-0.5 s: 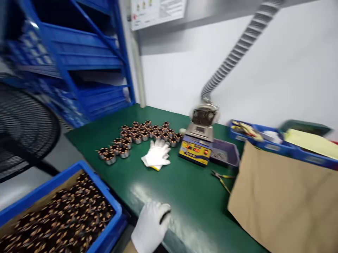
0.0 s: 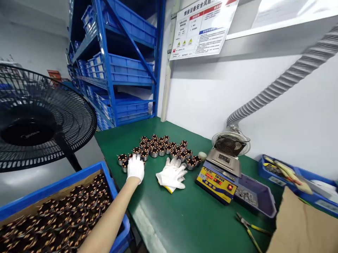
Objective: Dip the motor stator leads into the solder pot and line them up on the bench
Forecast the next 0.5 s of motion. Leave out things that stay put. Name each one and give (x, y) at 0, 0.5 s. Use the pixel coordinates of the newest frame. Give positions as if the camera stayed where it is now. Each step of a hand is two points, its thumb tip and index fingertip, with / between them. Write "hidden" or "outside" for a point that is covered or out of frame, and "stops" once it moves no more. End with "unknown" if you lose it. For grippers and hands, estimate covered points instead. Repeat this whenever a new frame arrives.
copper-wound motor stator: (136, 162) outside
left hand: (148, 168)/(145, 164) outside

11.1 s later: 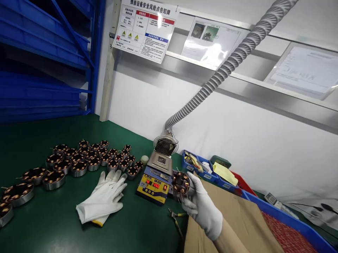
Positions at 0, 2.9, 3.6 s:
copper-wound motor stator: (4, 214) outside outside
left hand: (116, 195)/(129, 182) outside outside

